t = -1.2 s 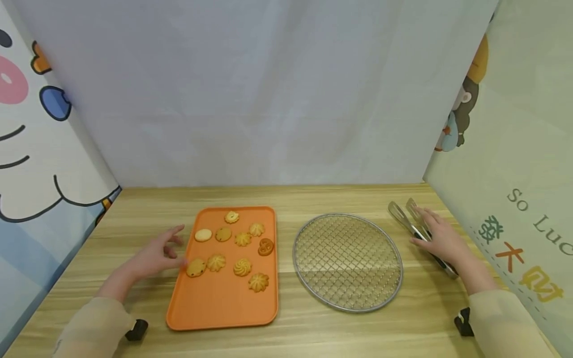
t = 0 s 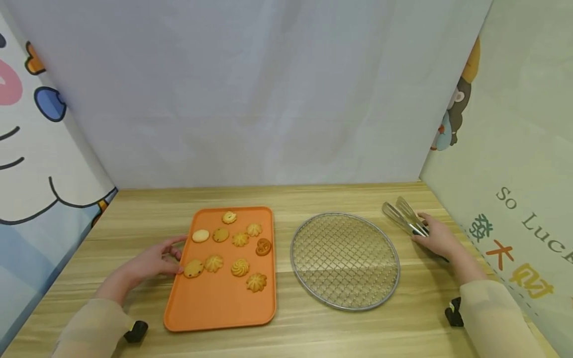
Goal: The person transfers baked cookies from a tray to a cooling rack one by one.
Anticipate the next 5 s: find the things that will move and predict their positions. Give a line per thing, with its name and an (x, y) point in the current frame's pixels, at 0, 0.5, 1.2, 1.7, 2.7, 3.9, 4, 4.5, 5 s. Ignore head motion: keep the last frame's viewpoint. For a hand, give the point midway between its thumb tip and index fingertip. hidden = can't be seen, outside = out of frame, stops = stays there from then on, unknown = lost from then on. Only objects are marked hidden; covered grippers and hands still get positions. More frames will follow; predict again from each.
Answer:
metal tongs: (415, 227) (415, 222) (411, 209) (406, 204) (363, 212) (309, 256) (306, 258) (299, 263) (294, 264)
right hand: (404, 222) (403, 220) (396, 209) (391, 203) (351, 212) (300, 253) (298, 256) (292, 261) (288, 262)

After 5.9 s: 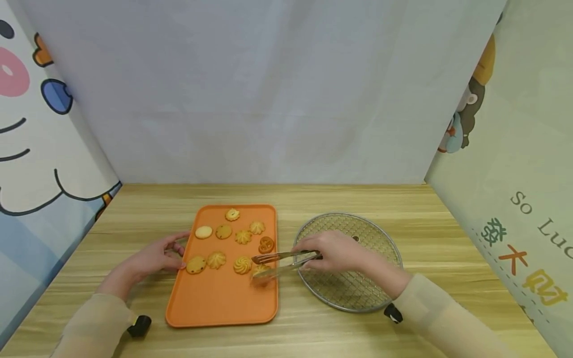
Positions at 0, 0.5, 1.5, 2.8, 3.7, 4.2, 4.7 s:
metal tongs: (301, 259) (313, 247) (355, 217) (371, 225) (372, 224) (372, 224) (370, 218)
star-shaped butter cookie: (261, 271) (269, 255) (302, 217) (330, 216) (333, 221) stops
right hand: (294, 255) (305, 242) (344, 218) (359, 223) (360, 222) (361, 223) (358, 218)

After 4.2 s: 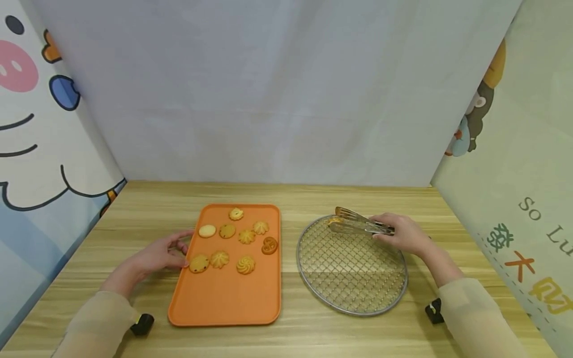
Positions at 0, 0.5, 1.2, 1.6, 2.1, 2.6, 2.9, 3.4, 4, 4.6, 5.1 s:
metal tongs: (374, 227) (372, 221) (368, 211) (362, 208) (350, 212) (329, 227) (318, 235) (303, 249) (292, 262) (287, 263) (285, 261)
right hand: (363, 225) (360, 220) (356, 211) (350, 208) (337, 212) (319, 226) (309, 233) (295, 246) (285, 258) (282, 259) (279, 258)

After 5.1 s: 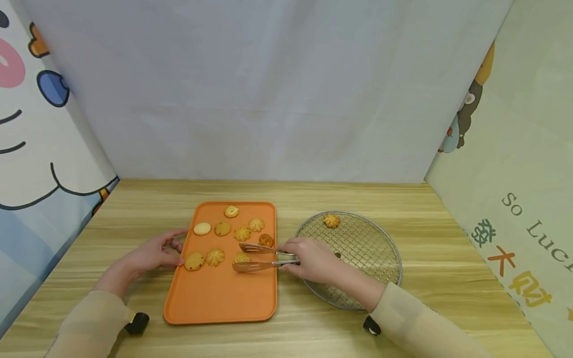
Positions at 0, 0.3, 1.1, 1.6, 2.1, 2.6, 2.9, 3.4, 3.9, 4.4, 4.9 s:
metal tongs: (281, 258) (282, 256) (285, 254) (298, 244) (311, 236) (327, 231) (338, 229) (352, 228) (357, 228) stops
round swirl butter cookie: (242, 260) (242, 258) (243, 257) (252, 246) (263, 236) (277, 232) (287, 228) (301, 223) (309, 222) (315, 223) (316, 226)
right hand: (275, 255) (276, 253) (279, 250) (290, 242) (303, 233) (318, 230) (328, 227) (340, 225) (346, 227) stops

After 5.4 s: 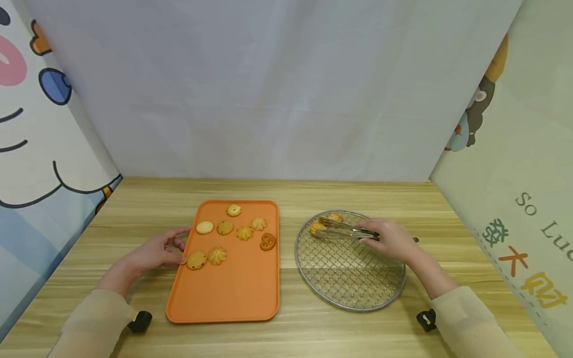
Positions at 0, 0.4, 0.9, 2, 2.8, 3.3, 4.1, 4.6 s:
metal tongs: (360, 232) (360, 232) (361, 230) (344, 221) (318, 230) (311, 235) (305, 234) (301, 233)
right hand: (350, 230) (349, 230) (349, 228) (334, 221) (309, 227) (302, 233) (296, 232) (294, 231)

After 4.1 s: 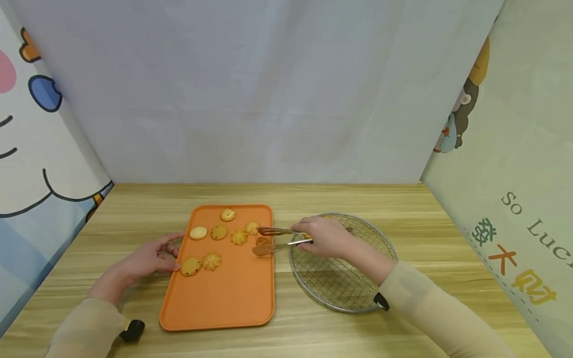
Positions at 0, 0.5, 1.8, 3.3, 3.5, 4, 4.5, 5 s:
metal tongs: (299, 237) (295, 236) (299, 233) (338, 217) (344, 220) (353, 232) (351, 239) (349, 240)
brown pretzel-shaped cookie: (263, 245) (262, 245) (263, 239) (291, 218) (295, 220) (305, 230) (308, 238) (309, 242)
right hand: (290, 235) (288, 235) (293, 230) (329, 218) (334, 220) (342, 231) (341, 236) (340, 238)

